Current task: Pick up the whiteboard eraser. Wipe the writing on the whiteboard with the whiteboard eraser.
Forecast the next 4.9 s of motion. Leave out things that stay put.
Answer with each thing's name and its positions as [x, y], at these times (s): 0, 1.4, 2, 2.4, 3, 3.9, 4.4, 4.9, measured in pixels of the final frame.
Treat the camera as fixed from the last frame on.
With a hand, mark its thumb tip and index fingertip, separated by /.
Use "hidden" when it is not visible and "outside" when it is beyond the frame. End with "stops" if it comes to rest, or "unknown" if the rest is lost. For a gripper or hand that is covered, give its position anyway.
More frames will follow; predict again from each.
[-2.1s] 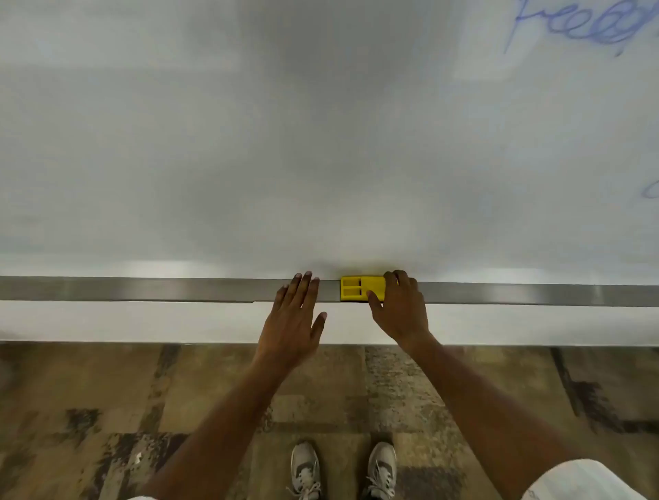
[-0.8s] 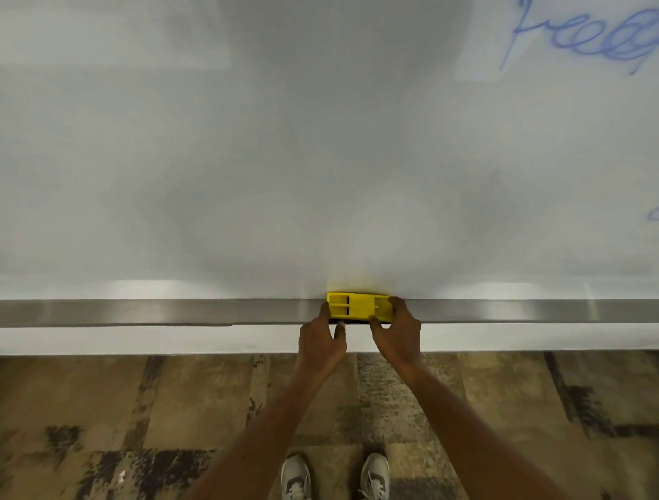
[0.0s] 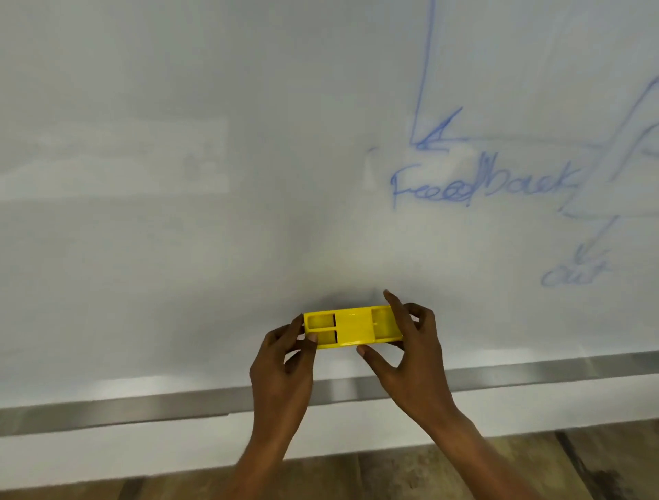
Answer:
yellow whiteboard eraser: [353, 326] outside outside outside outside outside outside outside
left hand: [305, 340]/[302, 317] outside unknown
right hand: [361, 347]/[387, 295] outside outside outside outside outside outside outside

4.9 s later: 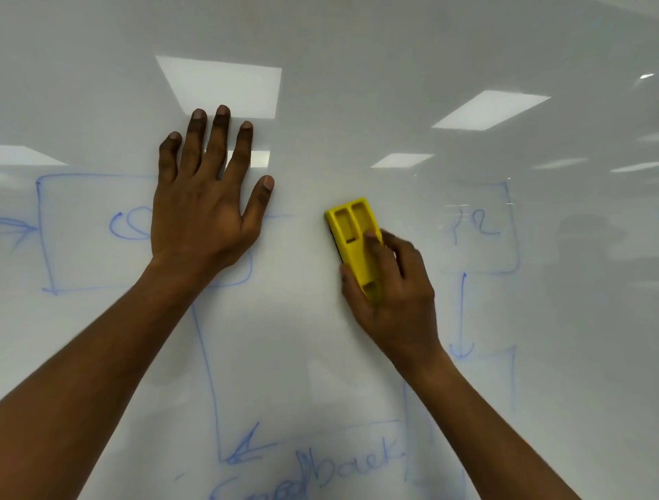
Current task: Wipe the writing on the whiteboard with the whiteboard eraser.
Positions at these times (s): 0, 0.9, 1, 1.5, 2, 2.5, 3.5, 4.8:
yellow whiteboard eraser: [359, 248] [444, 232] [417, 235] [466, 222] [482, 231] [504, 235] [525, 238] [396, 229]
right hand: [353, 265]/[376, 237] [423, 232]/[455, 228] [401, 239]/[431, 227] [449, 227]/[475, 223] [465, 235]/[492, 233] [487, 238]/[514, 238] [510, 239]/[536, 239] [390, 243]/[412, 218]

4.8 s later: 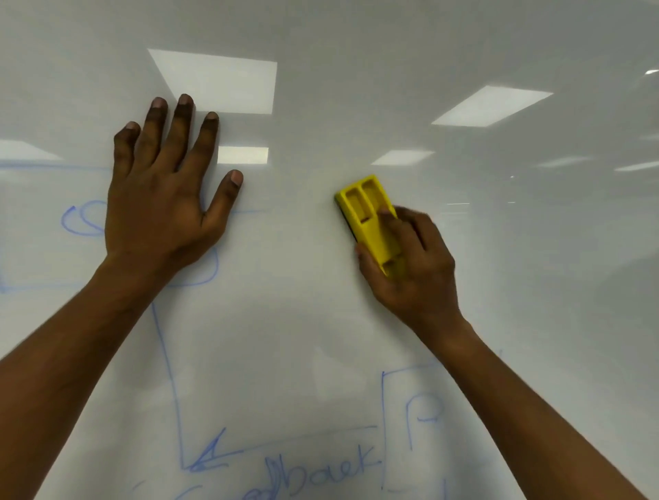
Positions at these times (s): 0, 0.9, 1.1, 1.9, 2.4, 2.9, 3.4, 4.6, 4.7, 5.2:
yellow whiteboard eraser: [374, 226] [449, 278] [448, 279] [468, 300] [450, 346] [443, 370] [428, 373] [519, 376] [485, 376] [463, 370]
left hand: [227, 169]/[198, 111] [226, 176]/[194, 111] [241, 258]/[207, 196] [228, 311]/[192, 257] [226, 312]/[191, 258] [224, 312]/[190, 259] [224, 312]/[191, 259] [229, 313]/[192, 258] stops
right hand: [367, 241]/[390, 214] [428, 289]/[464, 279] [427, 287]/[466, 270] [449, 301]/[489, 286] [431, 350]/[467, 330] [425, 378]/[462, 354] [414, 386]/[450, 356] [504, 369]/[525, 384] [468, 378]/[497, 377] [444, 367]/[475, 367]

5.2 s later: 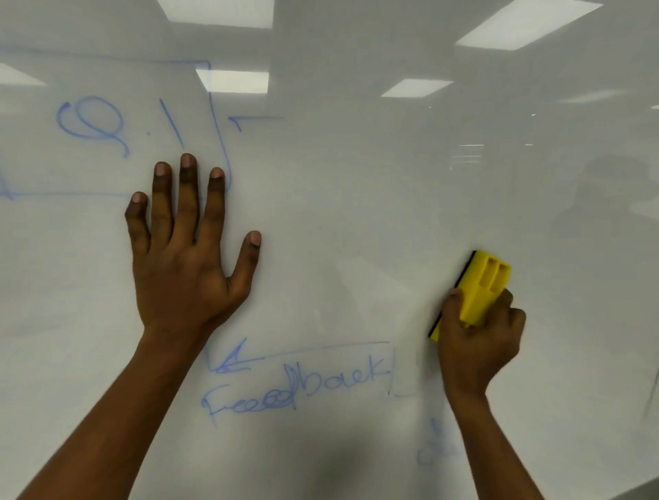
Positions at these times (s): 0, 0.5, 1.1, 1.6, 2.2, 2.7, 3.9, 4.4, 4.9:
yellow whiteboard eraser: [475, 295] [424, 233] [365, 150] [212, 146] [199, 123] [208, 131] [251, 121] [257, 92] [260, 127]
left hand: [244, 231]/[203, 170] [242, 229]/[202, 168] [117, 161]/[50, 86] [114, 168]/[54, 94] [183, 112]/[155, 60] [224, 103]/[187, 81] [271, 125]/[221, 64] [275, 105]/[249, 49] [279, 136]/[266, 90]
right hand: [457, 290]/[486, 292] [401, 234]/[443, 225] [341, 155]/[388, 140] [206, 164]/[251, 119] [190, 121]/[241, 103] [237, 189]/[261, 117] [323, 128]/[352, 73] stops

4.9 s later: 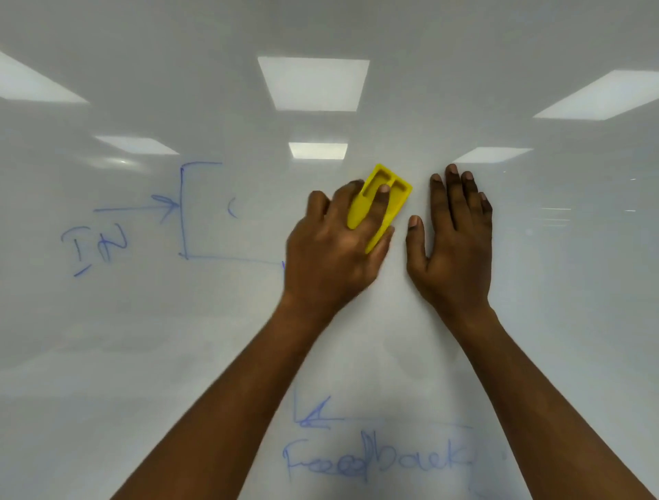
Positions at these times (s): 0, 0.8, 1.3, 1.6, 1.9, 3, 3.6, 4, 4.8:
yellow whiteboard eraser: [368, 215] [137, 185] [104, 192] [156, 215] [61, 224] [46, 246] [235, 233] [200, 213] [317, 429]
left hand: [382, 223]/[376, 188] [164, 177]/[119, 158] [136, 187]/[92, 161] [180, 228]/[153, 188] [92, 227]/[41, 201] [79, 245]/[36, 231] [258, 243]/[227, 215] [224, 217]/[190, 193] [308, 436]/[335, 420]

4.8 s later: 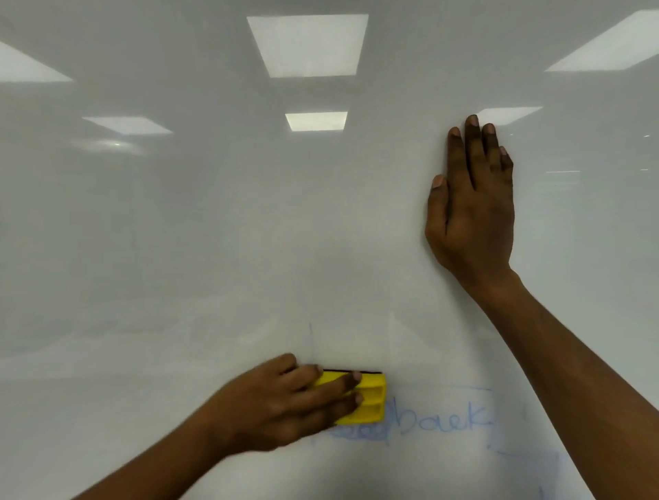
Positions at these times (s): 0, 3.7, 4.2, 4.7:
yellow whiteboard eraser: [338, 397] hidden [412, 444] [407, 347]

